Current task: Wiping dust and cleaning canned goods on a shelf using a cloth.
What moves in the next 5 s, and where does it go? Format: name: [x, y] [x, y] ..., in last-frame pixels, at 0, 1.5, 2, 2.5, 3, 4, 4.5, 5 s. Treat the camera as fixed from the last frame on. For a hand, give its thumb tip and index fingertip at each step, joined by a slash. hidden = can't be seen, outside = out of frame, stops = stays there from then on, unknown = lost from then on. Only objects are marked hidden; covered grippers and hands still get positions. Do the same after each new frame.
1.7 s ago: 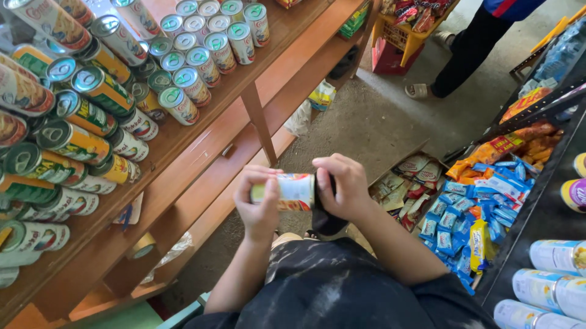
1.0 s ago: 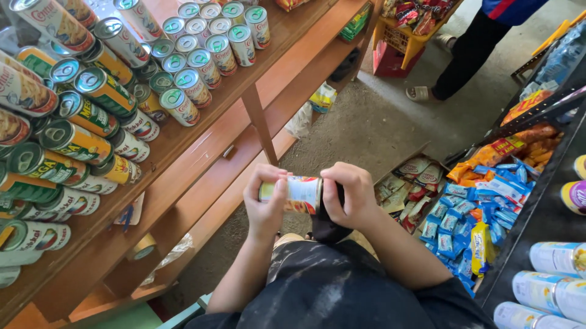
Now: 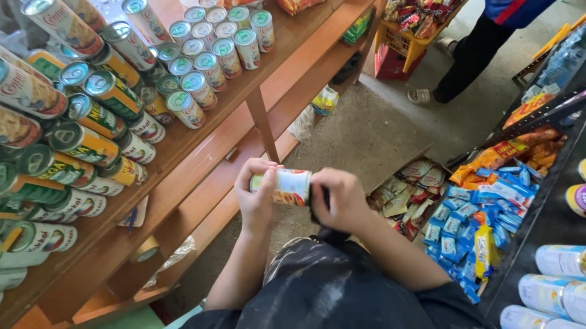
small can with white, yellow and red label: [282, 186] [266, 210] [261, 211] [273, 210] [272, 205] [274, 205] [276, 197] [283, 205]
black cloth: [326, 218] [298, 245] [291, 245] [305, 239] [301, 234] [302, 236] [298, 239] [308, 231]
left hand: [274, 170]/[274, 173] [258, 197]/[260, 197] [254, 195]/[253, 197] [268, 194]/[266, 195] [268, 187]/[267, 189] [267, 187]/[266, 189] [269, 180]/[271, 183] [277, 190]/[276, 190]
right hand: [314, 188]/[313, 181] [295, 208]/[296, 207] [293, 202]/[292, 198] [313, 194]/[315, 189] [297, 204]/[305, 203] [306, 200]/[313, 199] [298, 205]/[306, 202] [315, 191]/[324, 187]

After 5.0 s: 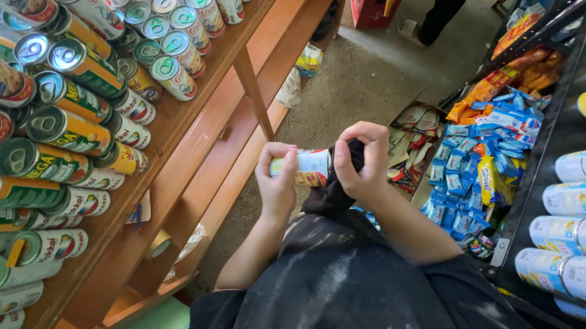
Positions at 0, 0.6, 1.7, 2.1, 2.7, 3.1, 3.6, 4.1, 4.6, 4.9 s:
small can with white, yellow and red label: [301, 167] [299, 162] [296, 168] [289, 170] stops
black cloth: [336, 186] [334, 188] [329, 185] [324, 188] [318, 191] [324, 194] [316, 198] [316, 203] [324, 198] [325, 202]
left hand: [293, 152]/[291, 154] [288, 145]/[288, 152] [288, 153]/[285, 157] [279, 156]/[277, 160] [274, 157]/[273, 160] [277, 166]/[276, 167] [270, 161]/[269, 164] [274, 159]/[273, 163] stops
right hand: [336, 143]/[346, 137] [325, 152]/[332, 148] [329, 139]/[335, 133] [322, 144]/[327, 139] [318, 149]/[319, 143] [322, 148]/[319, 141] [314, 164]/[314, 156] [314, 171]/[313, 164] [321, 158]/[321, 147] [318, 168]/[313, 156]

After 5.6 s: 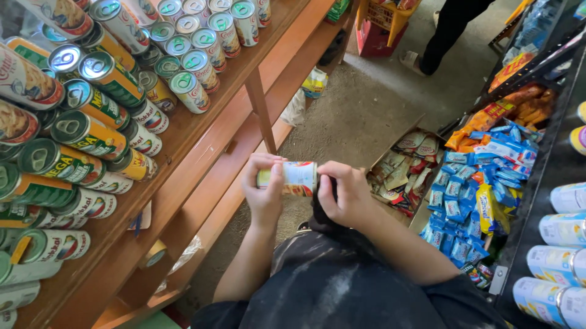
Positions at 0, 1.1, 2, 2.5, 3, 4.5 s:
small can with white, yellow and red label: [288, 178] [277, 179] [288, 192] [283, 194] [285, 182] [272, 142]
black cloth: [325, 210] [314, 208] [319, 212] [318, 214] [312, 206] [301, 151]
left hand: [281, 165]/[279, 168] [267, 168]/[269, 171] [278, 179]/[278, 182] [275, 179]/[275, 182] [277, 170]/[276, 169] [262, 130]/[263, 134]
right hand: [324, 178]/[321, 170] [317, 176]/[317, 170] [325, 171]/[323, 164] [321, 174]/[320, 168] [318, 162]/[317, 154] [298, 109]/[298, 103]

